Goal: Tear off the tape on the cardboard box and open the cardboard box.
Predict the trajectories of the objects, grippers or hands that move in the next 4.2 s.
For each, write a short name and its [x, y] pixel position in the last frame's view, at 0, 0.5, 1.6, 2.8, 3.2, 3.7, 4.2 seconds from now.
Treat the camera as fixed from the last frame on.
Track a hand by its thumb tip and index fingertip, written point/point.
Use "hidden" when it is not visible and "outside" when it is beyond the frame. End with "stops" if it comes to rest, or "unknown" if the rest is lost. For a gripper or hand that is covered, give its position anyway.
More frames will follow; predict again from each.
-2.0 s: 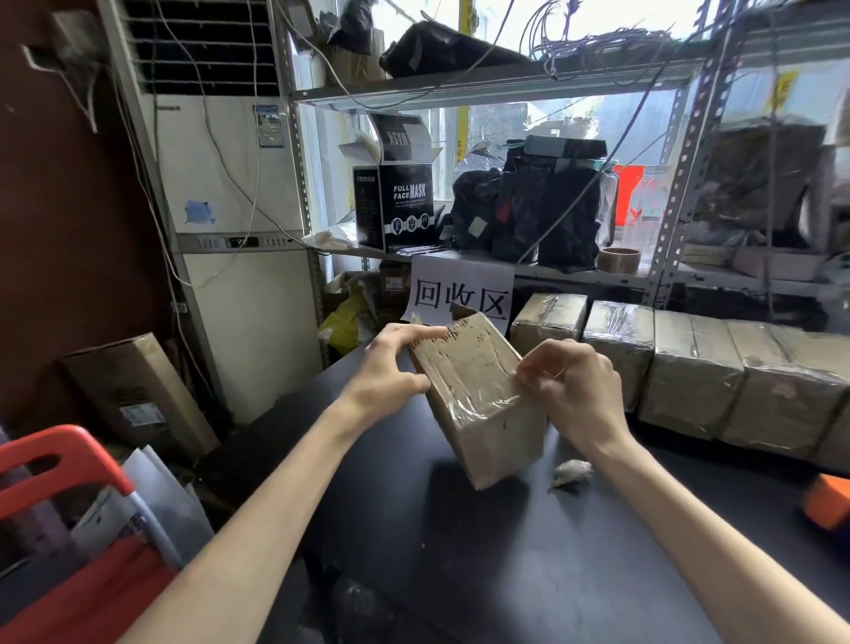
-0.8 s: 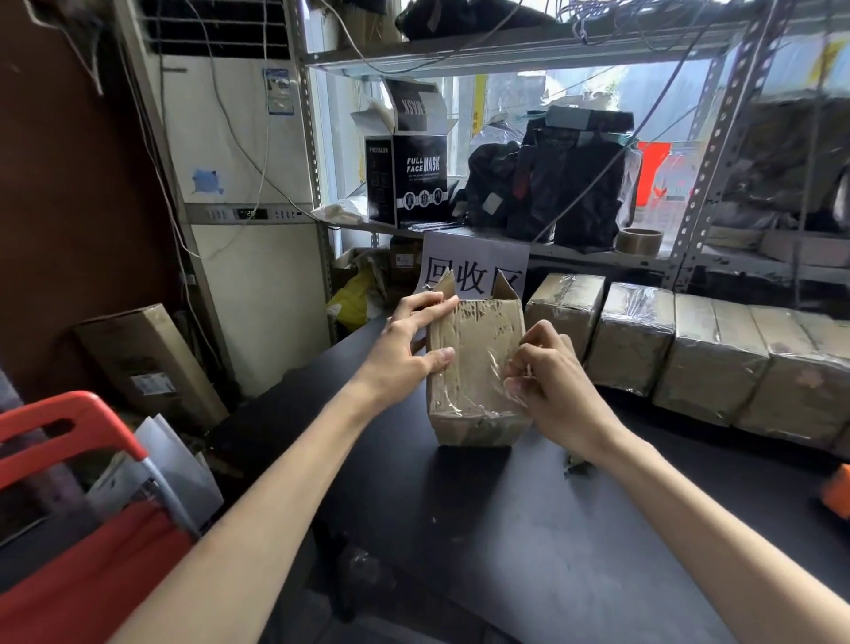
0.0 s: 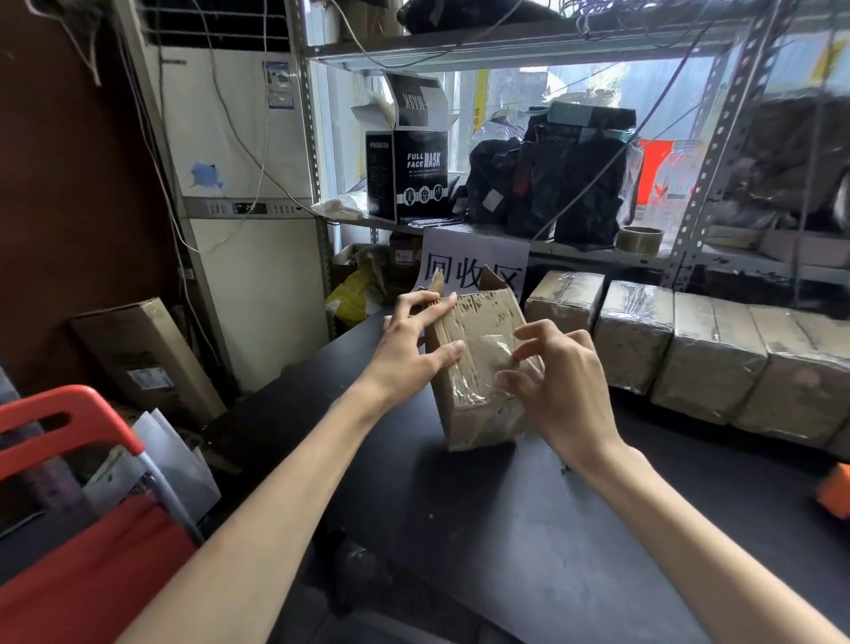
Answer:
small cardboard box: [481, 365] [487, 367] [503, 370] [574, 352] [536, 353] [544, 354] [556, 359]
strip of clear packing tape: [483, 372] [490, 382] [532, 372] [630, 379] [592, 366] [582, 394] [593, 410]
left hand: [460, 343]/[453, 295] [467, 346]/[459, 295] [503, 341]/[474, 295] [598, 416]/[581, 303] [565, 391]/[528, 293] [553, 425]/[532, 318] [553, 433]/[540, 321]
right hand: [500, 370]/[515, 330] [522, 390]/[493, 374] [509, 371]/[533, 303] [613, 382]/[608, 371] [621, 400]/[587, 383] [567, 354]/[603, 362] [622, 395]/[614, 375]

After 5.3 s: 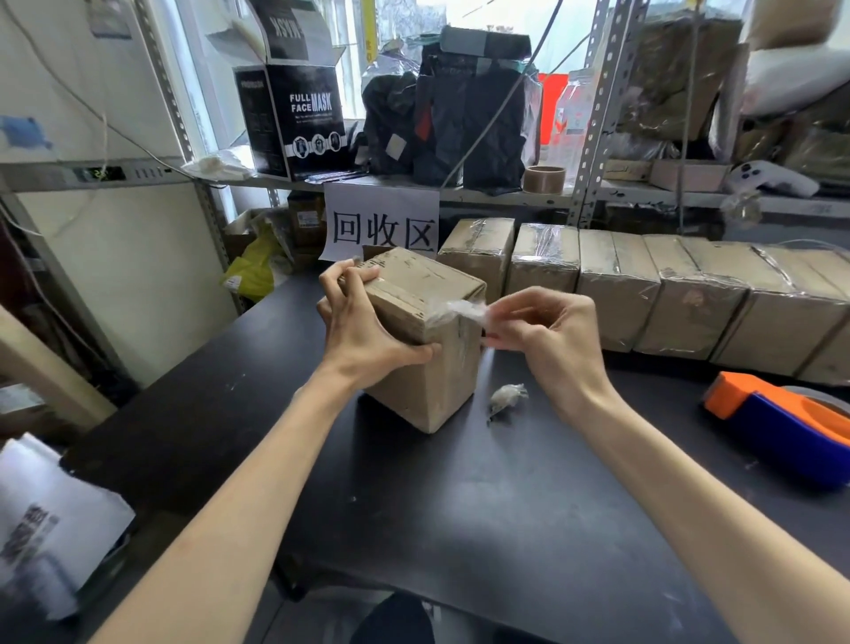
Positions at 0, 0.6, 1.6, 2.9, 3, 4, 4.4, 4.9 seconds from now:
small cardboard box: [425, 336] [415, 337] [426, 353] [409, 336] [408, 335] [410, 339] [410, 331] [417, 339]
strip of clear packing tape: [461, 315] [450, 321] [490, 358] [443, 345] [444, 347] [459, 329] [457, 323] [446, 362]
left hand: [445, 349]/[377, 273] [448, 345]/[375, 272] [424, 317]/[389, 248] [420, 300]/[360, 258] [419, 300]/[360, 260] [409, 300]/[361, 261] [426, 342]/[354, 265] [432, 349]/[375, 264]
right hand: [494, 325]/[489, 316] [444, 329]/[452, 278] [486, 336]/[501, 322] [418, 369]/[444, 311] [419, 383]/[445, 315] [457, 325]/[487, 291] [465, 339]/[461, 316] [471, 358]/[458, 334]

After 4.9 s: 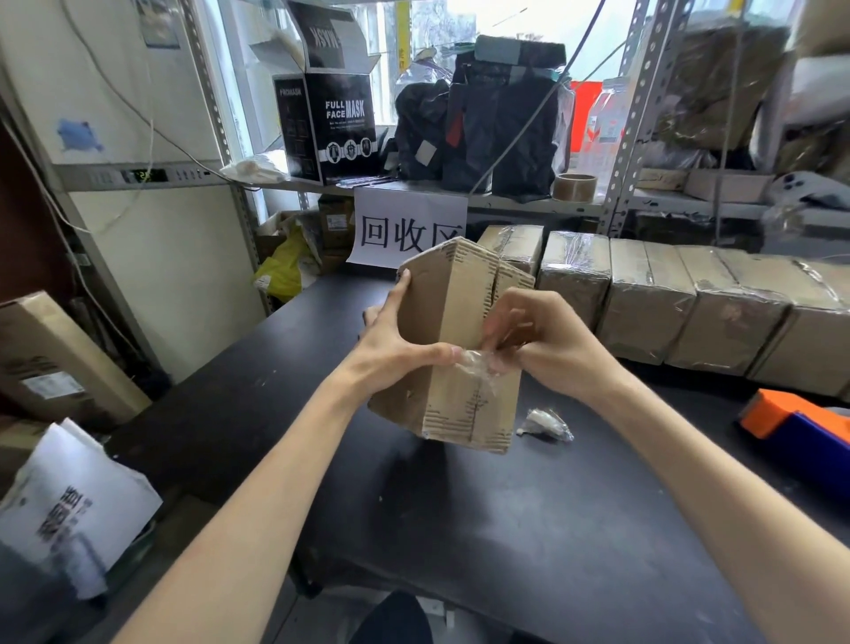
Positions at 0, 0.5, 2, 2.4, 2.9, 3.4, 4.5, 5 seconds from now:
small cardboard box: [449, 343] [444, 333] [448, 324] [451, 324] [455, 319] [434, 311] [417, 337] [409, 340]
strip of clear packing tape: [478, 367] [463, 368] [480, 387] [481, 391] [476, 404] [494, 390] [498, 356] [515, 366]
left hand: [465, 353]/[408, 268] [462, 338]/[399, 270] [461, 346]/[397, 282] [466, 346]/[404, 282] [474, 345]/[402, 283] [473, 332]/[383, 291] [413, 319]/[364, 327] [402, 317]/[377, 331]
right hand: [502, 364]/[491, 340] [467, 387]/[471, 354] [491, 374]/[493, 364] [477, 393]/[480, 373] [496, 403]/[488, 409] [467, 388]/[483, 381] [505, 355]/[536, 325] [534, 370]/[531, 353]

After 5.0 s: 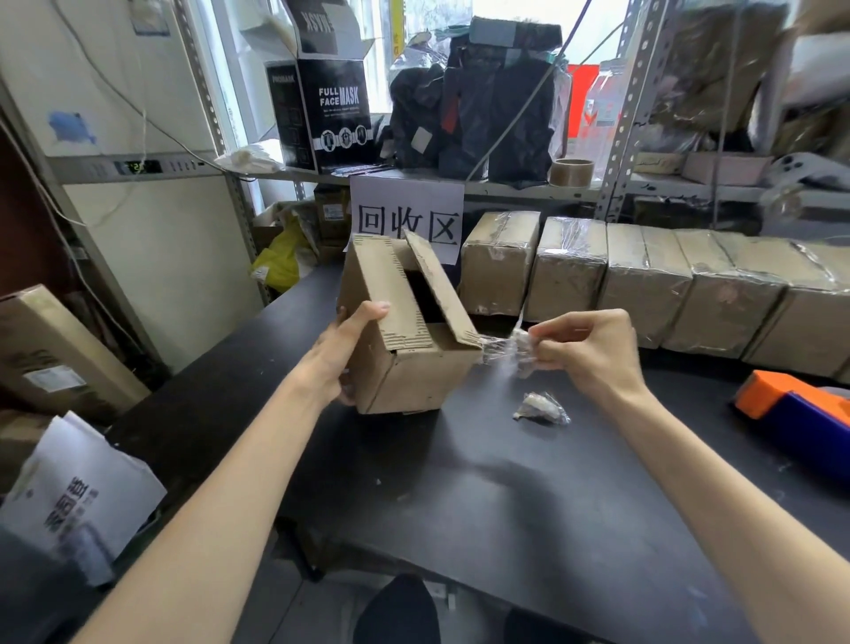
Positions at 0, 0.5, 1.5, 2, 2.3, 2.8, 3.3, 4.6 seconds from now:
small cardboard box: [405, 325] [419, 328] [413, 339] [411, 337] [411, 336] [412, 334] [412, 328] [456, 282]
strip of clear packing tape: [510, 349] [484, 349] [544, 396] [569, 378] [544, 394] [535, 399] hidden hidden
left hand: [397, 302]/[374, 318] [403, 313]/[416, 265] [431, 322]/[413, 283] [432, 325]/[412, 284] [431, 322]/[412, 283] [433, 335]/[409, 284] [396, 348]/[375, 294] [446, 302]/[373, 260]
right hand: [529, 353]/[526, 336] [474, 339]/[486, 340] [542, 396]/[543, 391] [534, 398]/[572, 355] [533, 399]/[549, 391] [511, 421]/[533, 387] [393, 338]/[450, 293] [501, 294]/[551, 249]

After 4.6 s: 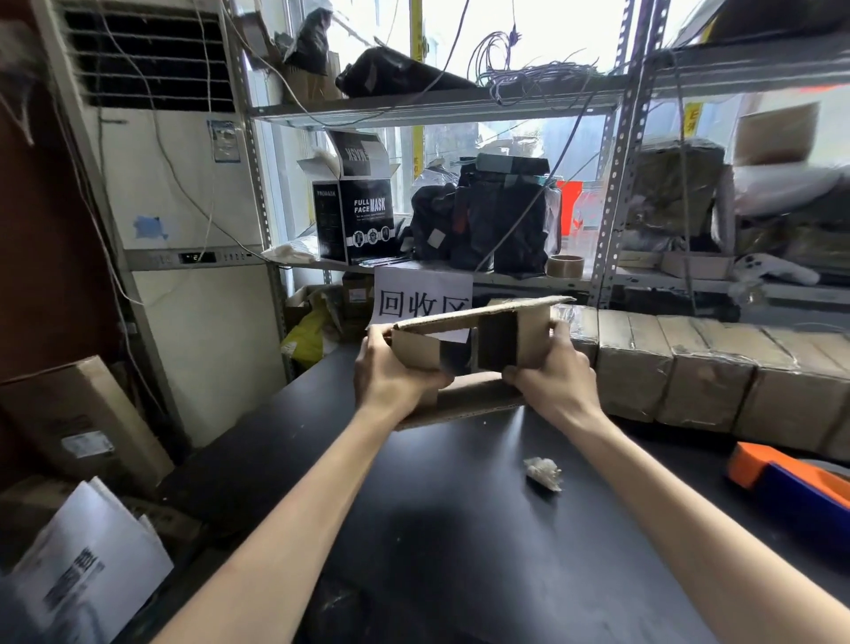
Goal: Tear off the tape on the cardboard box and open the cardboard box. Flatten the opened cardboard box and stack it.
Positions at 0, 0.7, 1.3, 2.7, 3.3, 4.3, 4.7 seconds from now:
small cardboard box: [467, 359] [475, 350] [467, 349] [442, 343] [413, 323] [392, 360] [385, 354]
left hand: [461, 374]/[402, 340] [383, 338]/[399, 318] [393, 334]/[399, 334] [369, 367]/[344, 362] [377, 385]/[377, 376] [356, 372]/[362, 368] [391, 386]/[392, 367]
right hand: [504, 368]/[543, 333] [549, 354]/[538, 327] [556, 339]/[543, 341] [497, 371]/[547, 317] [448, 335]/[502, 304] [419, 360]/[421, 360] [438, 333]/[438, 309]

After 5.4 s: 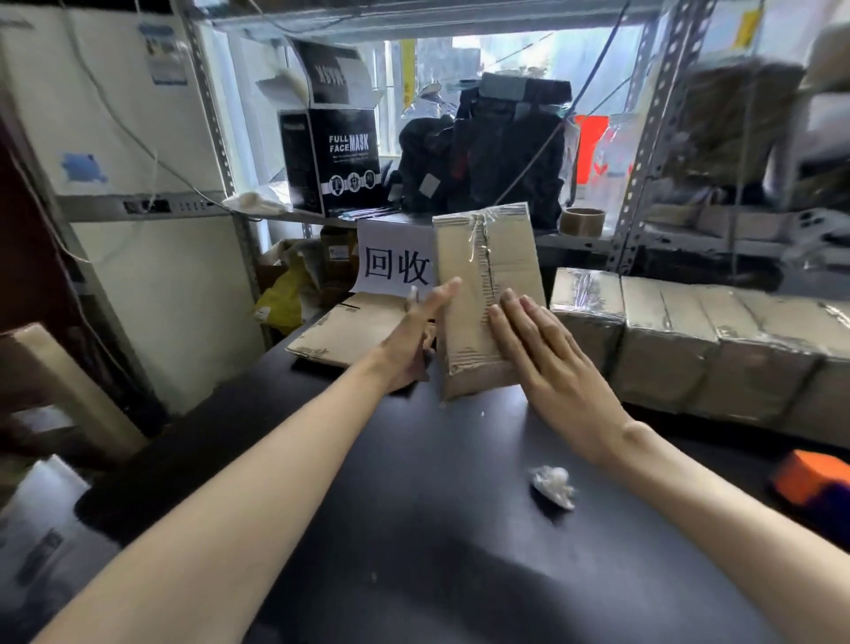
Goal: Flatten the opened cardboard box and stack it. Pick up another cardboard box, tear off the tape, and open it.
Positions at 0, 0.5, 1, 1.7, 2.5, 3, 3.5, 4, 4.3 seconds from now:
small cardboard box: [489, 300] [465, 423] [488, 345] [530, 309] [514, 261] [503, 276] [435, 336] [470, 389] [462, 405]
left hand: [471, 283]/[458, 298] [482, 474]/[397, 332] [527, 389]/[439, 267] [535, 346]/[475, 239] [539, 327]/[495, 202] [534, 326]/[463, 206] [481, 397]/[397, 293] [496, 458]/[458, 304] [472, 483]/[442, 321]
right hand: [528, 351]/[504, 306] [502, 429]/[532, 326] [522, 378]/[541, 315] [555, 330]/[567, 301] [535, 319]/[534, 278] [546, 305]/[560, 274] [490, 363]/[501, 353] [492, 425]/[481, 405] [473, 445]/[460, 440]

